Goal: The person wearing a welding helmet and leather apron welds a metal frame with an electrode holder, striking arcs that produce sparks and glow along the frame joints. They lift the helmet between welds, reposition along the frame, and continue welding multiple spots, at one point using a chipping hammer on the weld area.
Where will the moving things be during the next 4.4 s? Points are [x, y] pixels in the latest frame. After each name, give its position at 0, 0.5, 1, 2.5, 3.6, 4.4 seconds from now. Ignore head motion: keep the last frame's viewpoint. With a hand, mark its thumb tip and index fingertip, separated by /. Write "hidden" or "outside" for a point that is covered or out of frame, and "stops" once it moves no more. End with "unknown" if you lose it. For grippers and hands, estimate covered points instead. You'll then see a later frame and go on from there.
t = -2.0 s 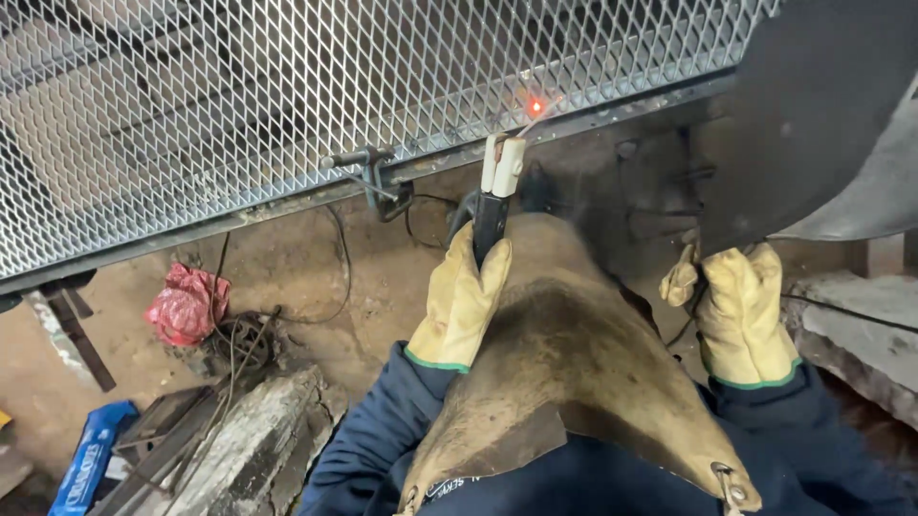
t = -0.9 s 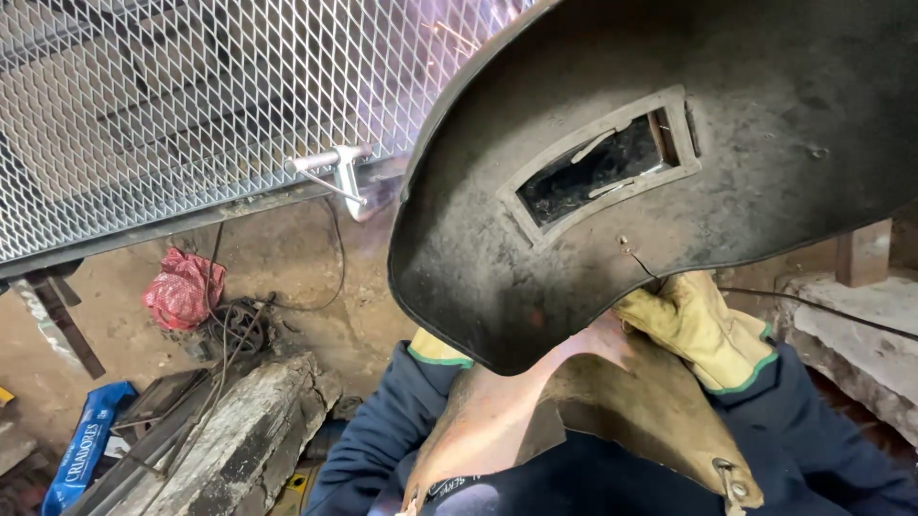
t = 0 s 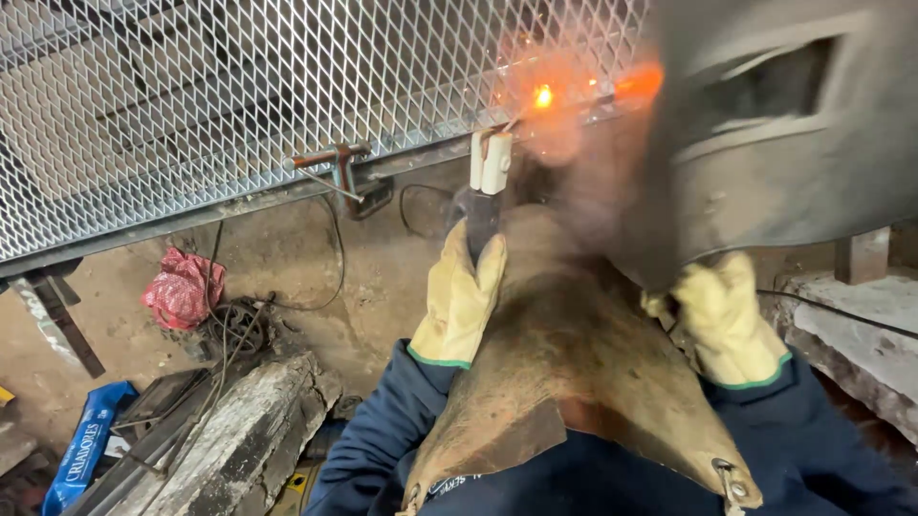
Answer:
black and white electrode holder: [486, 198] [520, 188] hidden [517, 184] [553, 172] hidden
black handheld welding shield: [775, 122] [814, 135] [678, 159] [780, 145] [827, 155] [688, 178]
left hand: [499, 244]/[475, 214] [527, 236]/[508, 203] [522, 228]/[511, 198] [527, 233]/[509, 200] [559, 222]/[529, 189] [533, 231]/[514, 197]
right hand: [676, 264]/[668, 273] [699, 267]/[688, 234] [640, 298]/[640, 284] [685, 286]/[682, 267] [682, 287]/[680, 274] [642, 300]/[644, 277]

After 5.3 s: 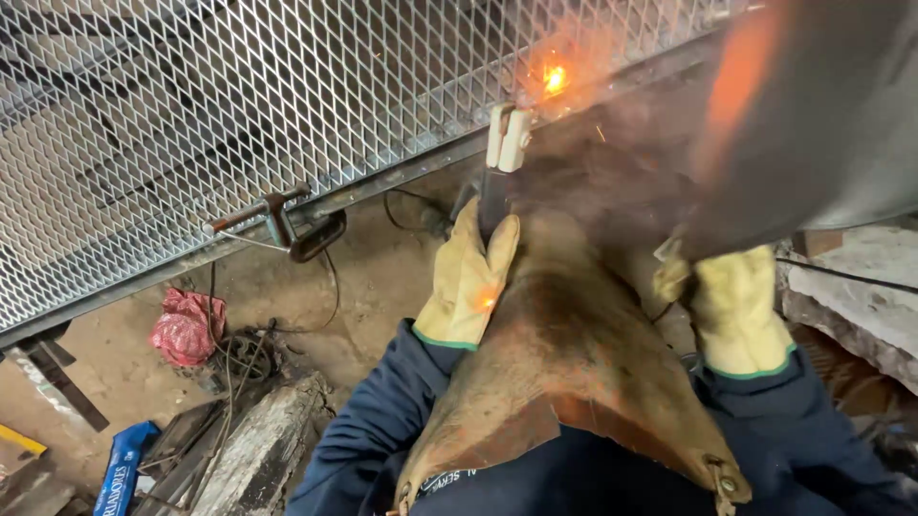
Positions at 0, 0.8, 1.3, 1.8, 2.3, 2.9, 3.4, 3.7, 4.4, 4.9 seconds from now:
black and white electrode holder: [499, 175] [536, 154] hidden hidden hidden [454, 226] [447, 239] [470, 231] [556, 171] [615, 160]
black handheld welding shield: [818, 122] [774, 130] [651, 145] [649, 145] [684, 141] [796, 306] [750, 362] [777, 383] outside outside
left hand: [513, 225]/[490, 195] [544, 205]/[517, 169] [531, 201]/[510, 164] [514, 210]/[495, 168] [511, 220]/[496, 173] [458, 274]/[443, 245] [445, 287]/[434, 252] [465, 285]/[454, 244] [562, 223]/[550, 195] [635, 210]/[604, 177]
right hand: [703, 247]/[675, 248] [662, 260]/[659, 258] [619, 283]/[619, 267] [620, 282]/[622, 266] [642, 273]/[641, 264] [664, 336]/[650, 332] [627, 388]/[626, 390] [654, 408]/[636, 413] [820, 244]/[799, 249] [793, 253]/[784, 254]

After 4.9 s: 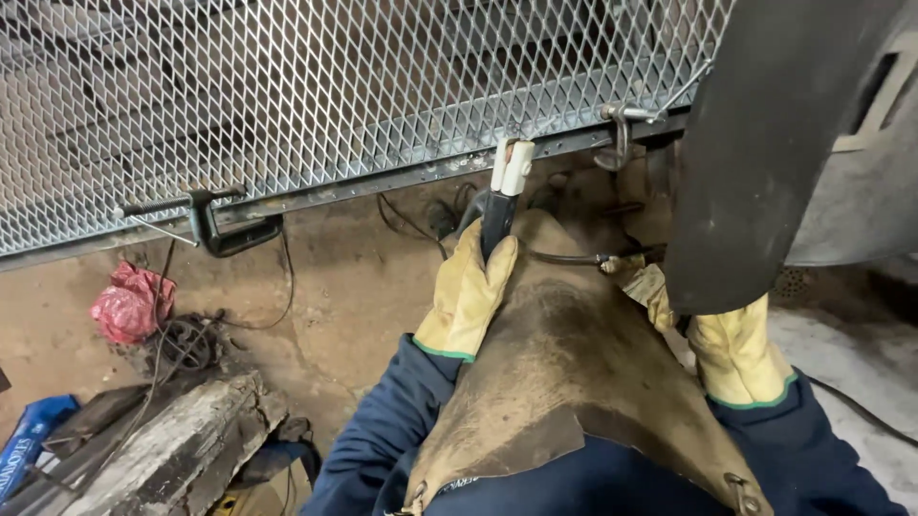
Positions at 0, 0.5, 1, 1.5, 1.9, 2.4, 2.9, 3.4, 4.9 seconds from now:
black and white electrode holder: [502, 198] [506, 193] hidden hidden hidden [495, 190] [528, 180] hidden [482, 208]
black handheld welding shield: [796, 143] [758, 131] [645, 165] [641, 163] [641, 163] [822, 113] [846, 120] [675, 153] [856, 196]
left hand: [511, 244]/[494, 211] [514, 237]/[498, 210] [512, 234]/[500, 208] [489, 253]/[482, 230] [493, 242]/[488, 217] [507, 232]/[479, 207] [531, 229]/[521, 202] [528, 224]/[518, 195] [490, 251]/[471, 220]
right hand: [661, 309]/[656, 309] [642, 281]/[640, 278] [620, 291]/[621, 270] [622, 295]/[620, 276] [622, 296]/[621, 279] [696, 257]/[685, 250] [730, 244]/[713, 240] [643, 281]/[643, 264] [721, 274]/[706, 270]

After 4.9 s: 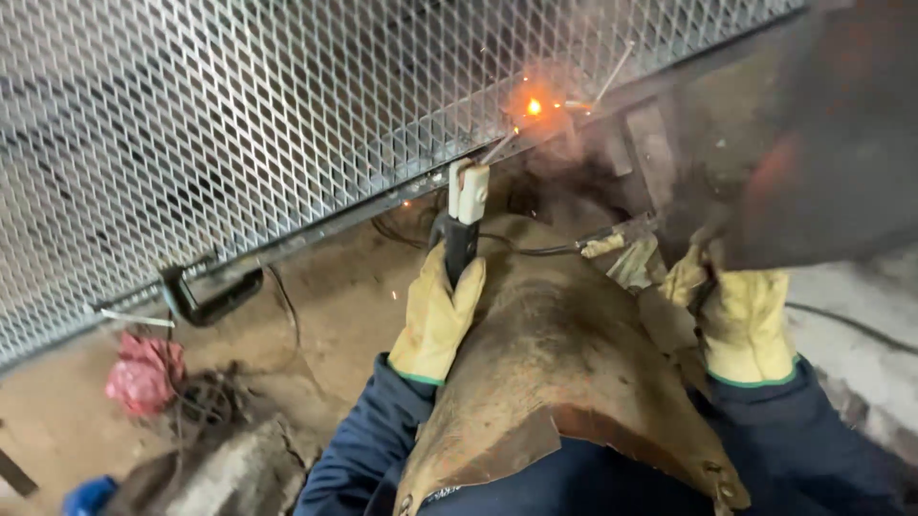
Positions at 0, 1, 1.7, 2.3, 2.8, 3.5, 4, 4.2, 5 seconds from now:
black and white electrode holder: [463, 224] [575, 183] [536, 252] [467, 120] [490, 108] hidden hidden hidden hidden
black handheld welding shield: [832, 143] [815, 119] [822, 148] [906, 129] [761, 243] [667, 197] [588, 213] stops
left hand: [479, 265]/[455, 237] [592, 232]/[561, 195] [567, 282]/[533, 254] [467, 179]/[441, 140] [473, 159]/[467, 118] [463, 162]/[462, 124] [454, 164]/[452, 130] [424, 183]/[423, 157] [435, 164]/[433, 140]
right hand: [713, 245]/[698, 243] [756, 221]/[732, 208] [772, 226]/[728, 197] outside [726, 377]/[703, 343] [618, 329]/[604, 318] [559, 304]/[568, 272] [564, 303]/[572, 268] [562, 307]/[575, 266]

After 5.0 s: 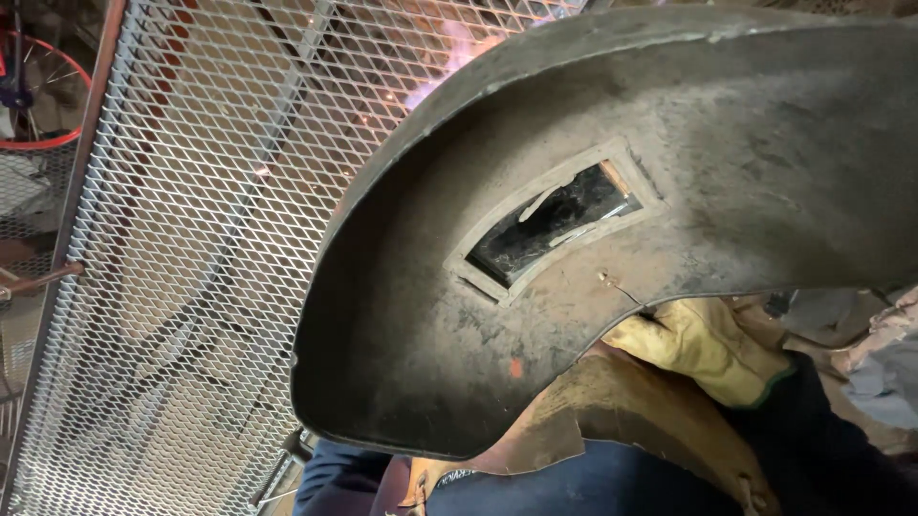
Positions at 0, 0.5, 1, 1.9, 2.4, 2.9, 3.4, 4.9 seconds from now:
black and white electrode holder: hidden hidden [396, 130] [449, 133] hidden hidden hidden [463, 85]
black handheld welding shield: [581, 222] [604, 190] [799, 147] [751, 171] [588, 185] [594, 177] [592, 174] [775, 162]
left hand: [437, 254]/[426, 232] [435, 250]/[427, 229] [384, 187]/[394, 170] [438, 187]/[427, 146] [421, 192]/[431, 175] [390, 221]/[400, 203] [398, 189]/[409, 168] [418, 130]/[421, 108]
right hand: [607, 323]/[595, 282] [624, 318]/[615, 279] [630, 320]/[625, 299] [627, 308]/[621, 302] [605, 298]/[597, 271] [593, 308]/[588, 276] [590, 308]/[592, 264] [667, 352]/[660, 338]

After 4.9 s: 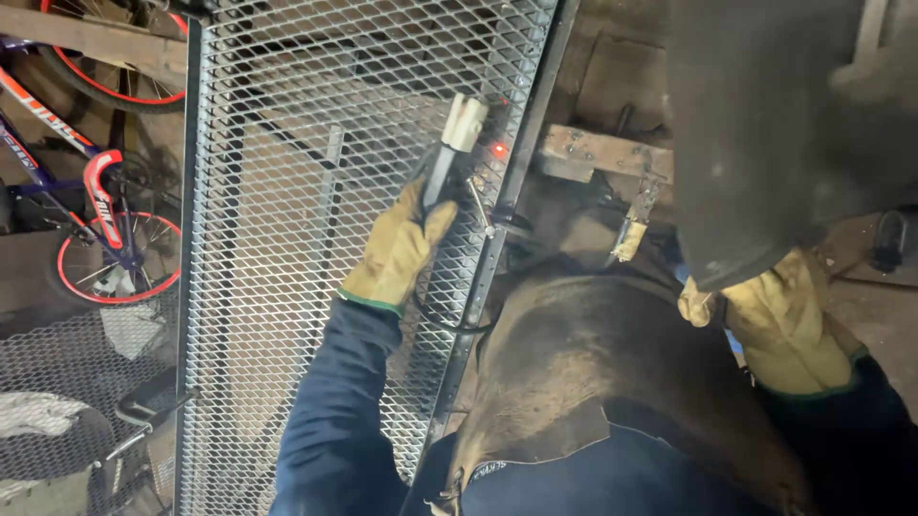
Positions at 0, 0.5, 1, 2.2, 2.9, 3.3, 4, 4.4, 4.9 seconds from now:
black and white electrode holder: [449, 153] [464, 156] hidden hidden [333, 146] [468, 99] [473, 91] stops
black handheld welding shield: [789, 122] [750, 137] [579, 183] [587, 181] [849, 94] [800, 101] [798, 127] [822, 122] [819, 128]
left hand: [421, 203]/[418, 185] [462, 207]/[442, 177] [458, 205]/[441, 177] [448, 206]/[438, 184] [357, 215]/[358, 203] [458, 154]/[442, 117] [465, 147]/[458, 119] [437, 134]/[457, 124] [468, 150]/[461, 125]
right hand: [740, 346]/[727, 333] [692, 318]/[682, 305] [625, 310]/[609, 276] [637, 309]/[625, 289] [685, 307]/[677, 300] [686, 344]/[677, 335] [686, 383]/[675, 367] [685, 378]/[675, 361] [683, 376]/[672, 357]

